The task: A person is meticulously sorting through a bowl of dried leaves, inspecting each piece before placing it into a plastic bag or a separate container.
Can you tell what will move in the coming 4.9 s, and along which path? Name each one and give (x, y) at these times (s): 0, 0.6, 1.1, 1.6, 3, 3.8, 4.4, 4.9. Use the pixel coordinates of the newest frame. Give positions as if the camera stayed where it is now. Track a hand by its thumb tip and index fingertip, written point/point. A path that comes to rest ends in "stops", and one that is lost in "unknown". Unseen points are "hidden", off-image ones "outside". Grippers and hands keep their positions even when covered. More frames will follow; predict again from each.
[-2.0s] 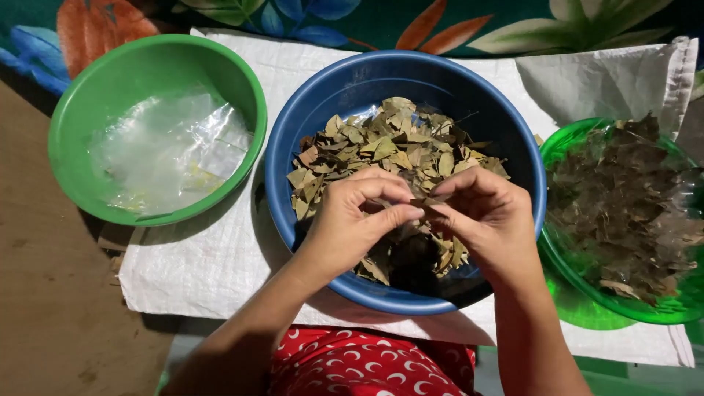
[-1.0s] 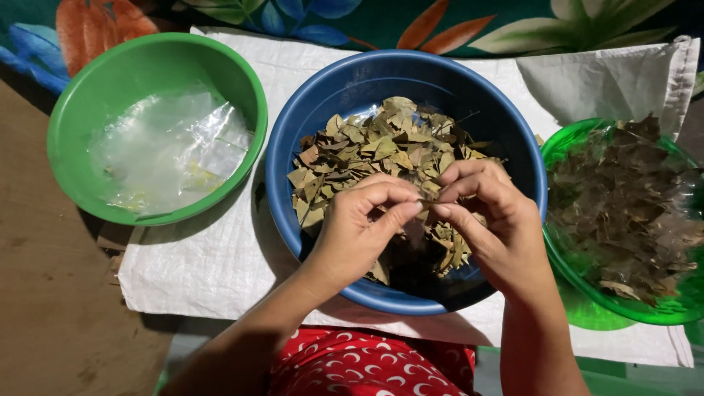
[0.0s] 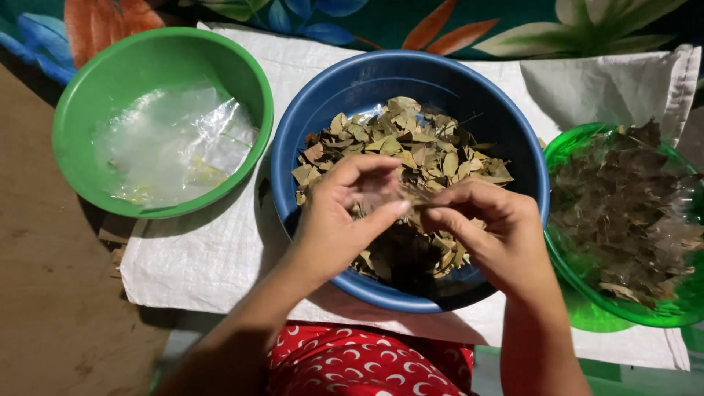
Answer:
small clear plastic bag: (383, 202) (396, 198) (406, 200) (404, 207) (400, 183) (402, 187) (391, 173) (399, 192)
olive-brown dried leaf piece: (422, 200) (483, 180) (450, 175) (416, 184) (454, 159) (445, 145) (426, 160) (424, 183)
left hand: (405, 208)/(402, 169) (405, 186)/(398, 181) (408, 194)/(397, 187) (408, 191)/(407, 179) (402, 176)/(395, 144) (392, 172)/(405, 162) (395, 168)/(396, 142) (397, 183)/(398, 155)
right hand: (429, 216)/(432, 212) (486, 184)/(497, 181) (445, 173)/(459, 167) (412, 190)/(422, 194) (466, 161)/(474, 147) (448, 139)/(455, 137) (429, 176)/(430, 170) (441, 191)/(437, 184)

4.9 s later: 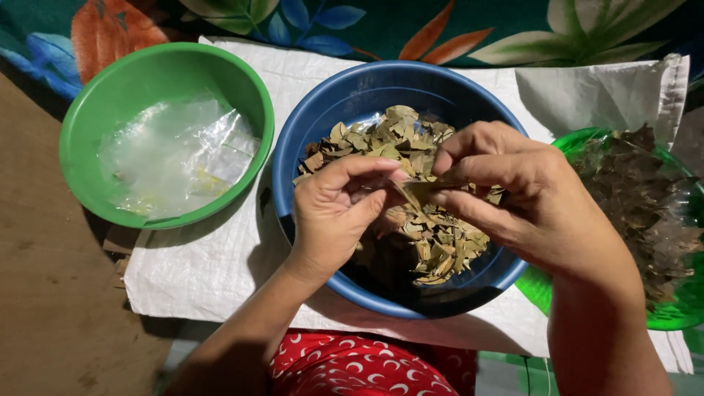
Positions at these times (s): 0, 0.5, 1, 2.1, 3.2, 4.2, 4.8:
small clear plastic bag: (396, 200) (396, 210) (395, 213) (416, 202) (410, 205) (407, 214) (393, 177)
olive-brown dried leaf piece: (419, 191) (417, 197) (395, 218) hidden hidden hidden hidden
left hand: (394, 191)/(394, 165) (400, 197)/(396, 186) (411, 193)/(391, 168) (419, 205)/(424, 178) (393, 195)/(413, 191) (392, 192)/(429, 185) (389, 193)/(395, 176)
right hand: (436, 199)/(432, 192) (426, 219)/(419, 202) (408, 204)/(410, 207) (422, 194)/(441, 193) (440, 185)/(443, 182) (424, 226)/(423, 212) (462, 166)/(456, 156)

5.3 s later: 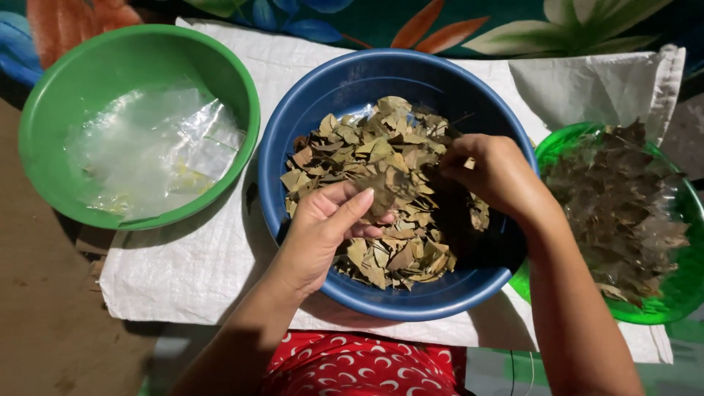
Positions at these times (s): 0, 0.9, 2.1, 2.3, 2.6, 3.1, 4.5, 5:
small clear plastic bag: (383, 189) (383, 197) (369, 196) (362, 193) (368, 198) (375, 209) (387, 200) (358, 188)
small brown dried leaf piece: (442, 169) (429, 180) hidden hidden hidden hidden hidden hidden
left hand: (373, 191)/(379, 203) (369, 200)/(374, 185) (365, 188)/(375, 178) (363, 182)/(370, 170) (365, 185)/(374, 170) (366, 182)/(367, 182) (400, 210)/(387, 178) (344, 178)/(339, 153)
right hand: (447, 173)/(441, 164) (438, 153)/(453, 152) (440, 196)/(425, 182) (393, 216)/(406, 208) (397, 237)/(390, 213) (451, 208)/(440, 189) (405, 191)/(419, 188) (370, 229)/(366, 211)

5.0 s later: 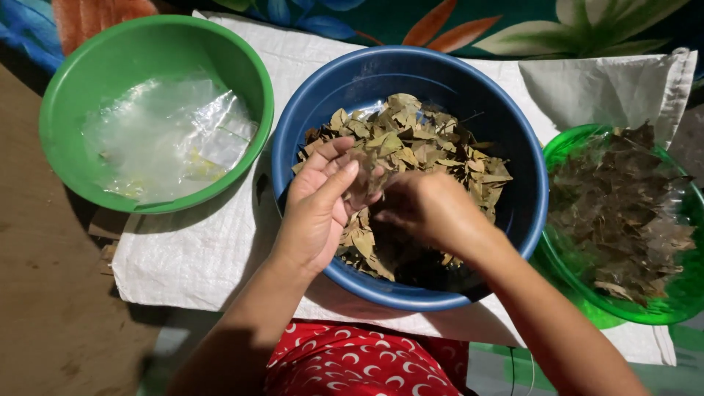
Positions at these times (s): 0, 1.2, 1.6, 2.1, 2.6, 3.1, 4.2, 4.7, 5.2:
small clear plastic bag: (368, 179) (377, 176) (378, 183) (379, 181) (397, 186) (414, 190) (407, 211) (405, 245) (418, 249)
yellow-brown dried leaf piece: hidden hidden hidden hidden (448, 181) (451, 184) (431, 209) hidden hidden
left hand: (356, 168)/(352, 144) (374, 182)/(367, 147) (380, 192)/(373, 154) (378, 186)/(372, 150) (390, 190)/(383, 153) (400, 197)/(394, 154) (404, 201)/(410, 188) (405, 226)/(418, 214) (392, 262)/(394, 273)
right hand: (378, 221)/(375, 203) (440, 223)/(434, 221) (442, 204)/(432, 187) (418, 242)/(422, 243) (466, 190)/(472, 172) (460, 191)/(474, 182) (462, 187)/(442, 196) (459, 208)/(441, 212) (468, 241)/(454, 227)

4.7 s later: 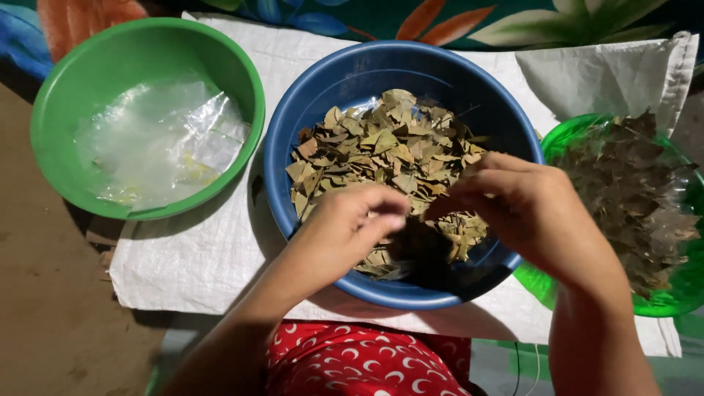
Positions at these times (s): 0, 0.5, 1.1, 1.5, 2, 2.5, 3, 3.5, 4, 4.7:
small clear plastic bag: (401, 240) (416, 244) (430, 221) (412, 220) (423, 216) (397, 188) (401, 187) (407, 192) (402, 191) (394, 189)
reddish-brown dried leaf piece: hidden hidden hidden hidden hidden (484, 167) (459, 153) (436, 183) (433, 183) (439, 162)
left hand: (401, 221)/(414, 209) (390, 257)/(392, 268) (408, 203)/(424, 191) (390, 189)/(420, 179) (414, 206)/(417, 131) (407, 199)/(404, 169) (402, 203)/(414, 171) (412, 204)/(422, 173) (392, 193)/(405, 170) (392, 198)/(403, 168)
right hand: (456, 201)/(437, 206) (467, 234)/(452, 221) (447, 240)/(441, 192) (462, 221)/(462, 185) (443, 213)/(448, 207) (493, 165)/(528, 139) (466, 148)/(486, 128) (436, 177)/(457, 178) (445, 193)/(446, 188) (470, 159)/(474, 165)

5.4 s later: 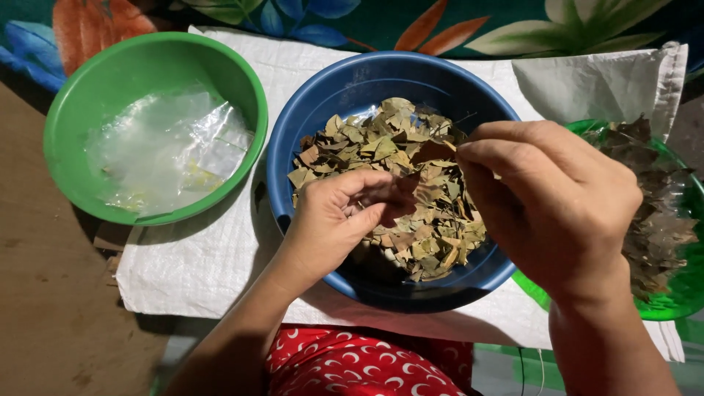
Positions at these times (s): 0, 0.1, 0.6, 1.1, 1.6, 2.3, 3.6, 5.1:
small clear plastic bag: (396, 198) (393, 195) (393, 189) (397, 185) (391, 188) (398, 205) (373, 190) (373, 203)
reddish-brown dried leaf piece: (433, 152) (432, 151) (431, 161) (444, 141) (426, 169) hidden hidden hidden
left hand: (393, 209)/(405, 176) (384, 207)/(399, 173) (397, 199)/(410, 170) (395, 197)/(403, 165) (392, 197)/(404, 162) (406, 193)/(409, 173) (367, 163)/(364, 171) (364, 171)/(375, 181)
right hand: (468, 144)/(468, 154) (467, 146)/(467, 155) (458, 148)/(460, 155) (476, 129)/(478, 140) (451, 164)/(454, 167) (411, 194)/(406, 188) (441, 164)/(440, 106) (440, 164)/(455, 161)

